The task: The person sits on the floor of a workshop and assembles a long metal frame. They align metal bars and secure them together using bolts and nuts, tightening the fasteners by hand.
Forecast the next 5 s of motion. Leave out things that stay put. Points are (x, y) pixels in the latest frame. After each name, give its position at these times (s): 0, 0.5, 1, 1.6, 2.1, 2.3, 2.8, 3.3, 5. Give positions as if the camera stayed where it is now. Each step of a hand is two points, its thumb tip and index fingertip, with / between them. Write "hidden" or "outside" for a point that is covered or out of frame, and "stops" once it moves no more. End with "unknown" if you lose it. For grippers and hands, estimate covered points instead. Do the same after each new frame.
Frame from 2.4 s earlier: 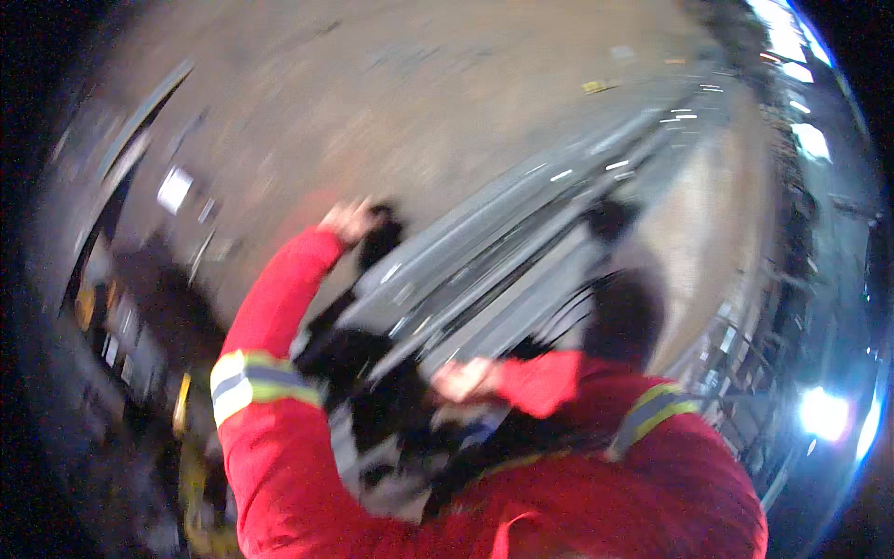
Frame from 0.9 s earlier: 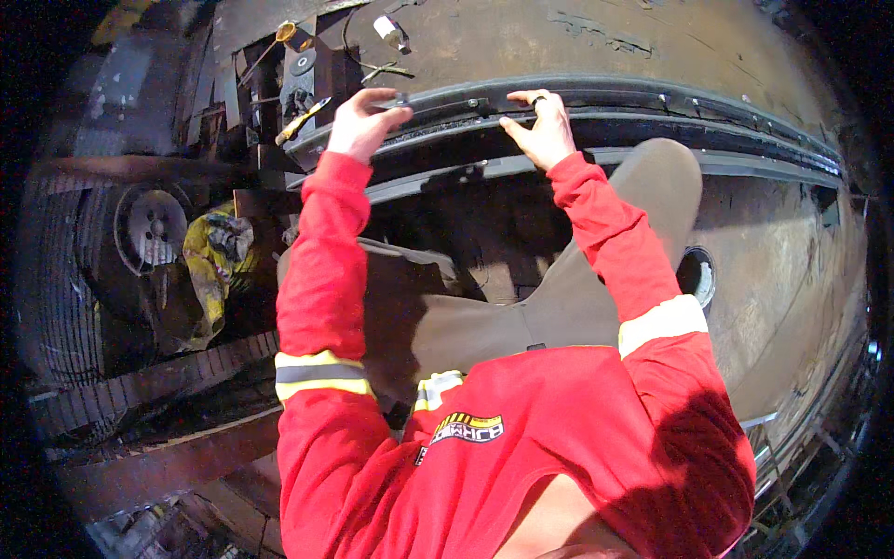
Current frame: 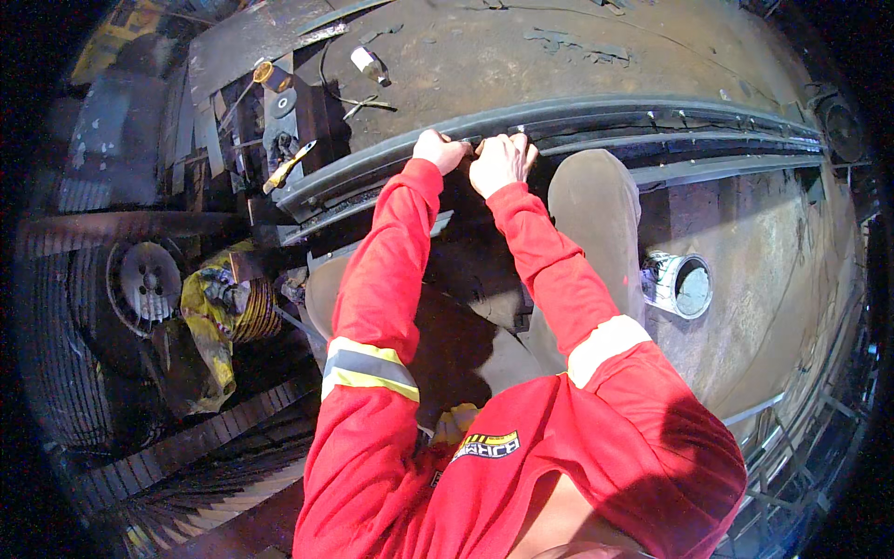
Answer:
small metal socket tool: (468, 147) hidden hidden hidden hidden hidden hidden hidden (481, 134)
long grey steel bar with bolts: (559, 112) (554, 116) (616, 108) (613, 101) (623, 107) (616, 101) (617, 102) (612, 102) (586, 101)
left hand: (469, 146)/(450, 155) (461, 144)/(441, 159) (458, 147)/(439, 148) (453, 145)/(427, 149) (456, 142)/(428, 154) (455, 143)/(431, 151) (456, 147)/(424, 150) (452, 147)/(424, 147) (448, 113)/(427, 121)
right hand: (479, 158)/(485, 152) (474, 158)/(482, 158) (470, 160)/(481, 154) (463, 159)/(469, 156) (466, 164)/(471, 163) (460, 161)/(467, 159) (460, 163)/(466, 160) (462, 161)/(467, 160) (476, 143)/(494, 143)

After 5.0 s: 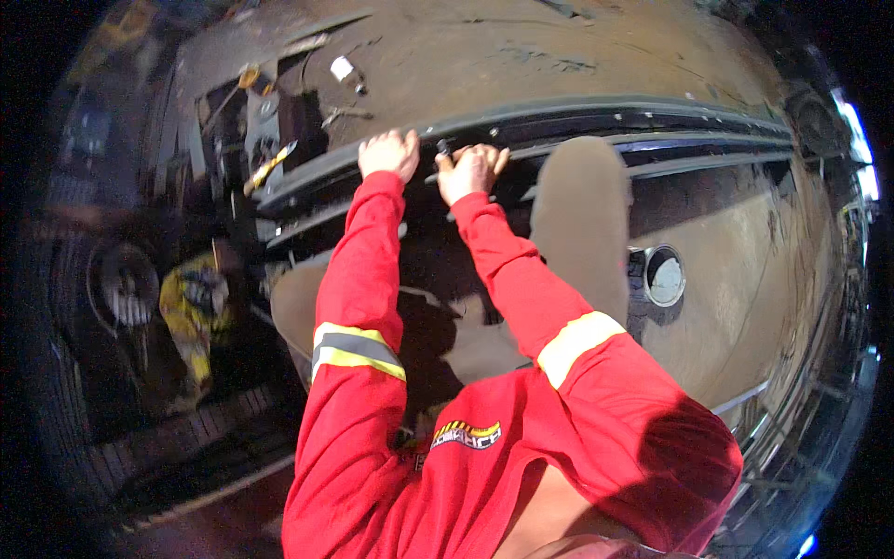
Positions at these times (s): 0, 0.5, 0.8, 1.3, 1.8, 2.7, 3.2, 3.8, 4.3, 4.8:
small metal socket tool: (444, 148) (441, 157) (448, 155) (453, 171) (452, 177) (445, 177) (447, 176) (443, 162) stops
long grey steel bar with bolts: (538, 115) (516, 125) (498, 128) (505, 123) stops
long dark steel bar with bolts: (542, 148) (519, 157) (503, 164) (474, 146) (509, 137) (509, 137) (515, 132) (510, 127) stops
long grey steel bar with bolts: (643, 169) (643, 169) (643, 169) (643, 169) (519, 173) (515, 176) (515, 174) (516, 162) stops
left hand: (413, 132)/(393, 143) (402, 146)/(388, 151) (409, 144)/(398, 148) (413, 161)/(405, 158) (428, 182)/(420, 190) (455, 175)/(435, 184) (406, 147)/(394, 151) (405, 135)/(391, 155) (447, 163)/(431, 174) (434, 154)/(423, 176)
right hand: (440, 157)/(457, 156) (437, 165)/(452, 167) (443, 167)/(458, 166) (446, 179)/(462, 179) (448, 180)/(462, 180) (465, 185)/(465, 184) (449, 183)/(456, 180) (441, 167)/(454, 175) (457, 173)/(458, 169) (449, 170)/(453, 171)

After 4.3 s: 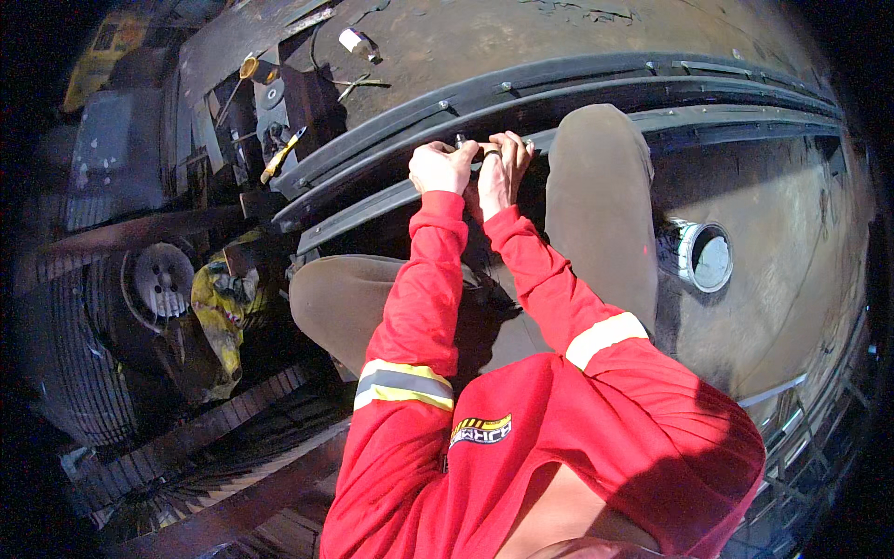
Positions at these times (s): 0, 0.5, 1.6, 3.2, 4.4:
long grey steel bar with bolts: (542, 140) (542, 140) (540, 140) (540, 140) (647, 118)
right hand: (484, 153)/(486, 147) (474, 152)/(479, 152) (486, 149)/(488, 145) (476, 151)/(484, 143) (513, 143)/(495, 150)

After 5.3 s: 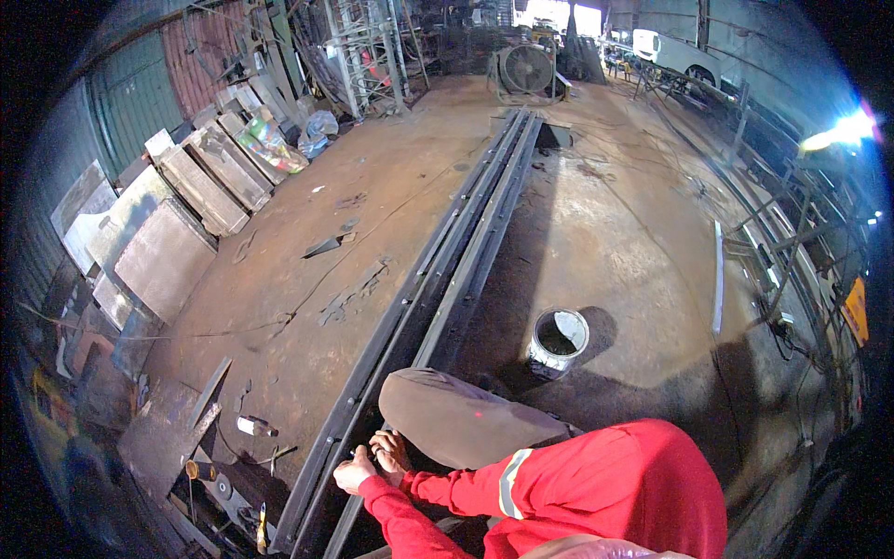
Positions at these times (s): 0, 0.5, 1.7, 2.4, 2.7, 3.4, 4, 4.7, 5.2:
long grey steel bar with bolts: (453, 303) (451, 300) (449, 303) (450, 303) (452, 302) (448, 305) (438, 344) (422, 341) (454, 297)

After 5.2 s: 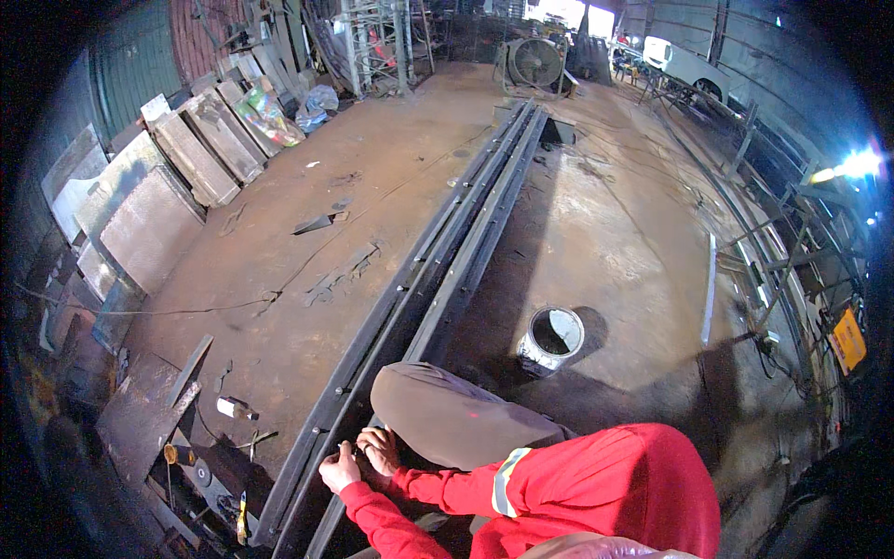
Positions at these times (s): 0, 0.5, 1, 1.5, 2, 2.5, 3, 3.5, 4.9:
small metal socket tool: hidden hidden hidden hidden hidden (326, 531) (299, 555) stops
long grey steel bar with bolts: (446, 296) (438, 302) (441, 302) (444, 298) (423, 343) (383, 425) (372, 445) stops
left hand: (342, 444)/(345, 458) (344, 446)/(342, 461) (339, 450)/(347, 462) (341, 443)/(342, 459) (359, 438)/(354, 456) (333, 533)/(336, 536) (306, 558)/outside (303, 553)/outside (302, 551)/outside
right hand: (357, 450)/(356, 445) (358, 453)/(358, 445) (351, 461)/(353, 450) (357, 450)/(357, 446) (369, 445)/(368, 437) (339, 536)/(340, 527) (311, 554)/(315, 553) stops

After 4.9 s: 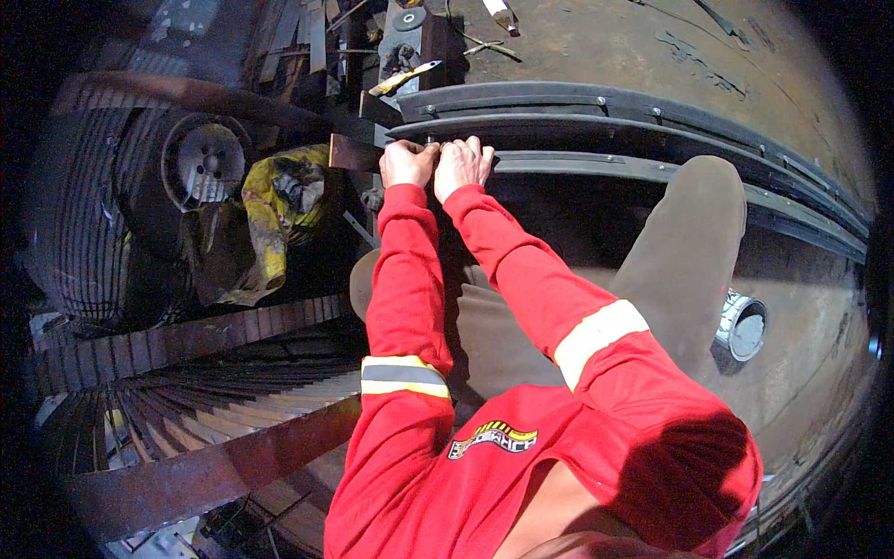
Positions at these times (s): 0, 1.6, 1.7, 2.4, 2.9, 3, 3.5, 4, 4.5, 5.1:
long grey steel bar with bolts: (615, 165) (746, 196) (742, 184) (745, 187) (739, 185) (741, 188) (743, 189) (746, 195) (742, 185) (783, 210)
left hand: (432, 145)/(419, 155) (420, 154)/(402, 166) (420, 153)/(401, 165) (417, 150)/(405, 162) (409, 152)/(404, 165) (419, 156)/(408, 167) (417, 153)/(412, 168) (428, 155)/(406, 163) (415, 158)/(399, 167) (426, 149)/(400, 160)
right hand: (444, 153)/(446, 157) (427, 168)/(430, 171) (426, 168)/(429, 169) (424, 175)/(430, 174) (426, 173)/(430, 175) (429, 173)/(433, 176) (428, 174)/(432, 174) (434, 171)/(437, 174) (423, 178)/(428, 176) (532, 173)/(533, 172)

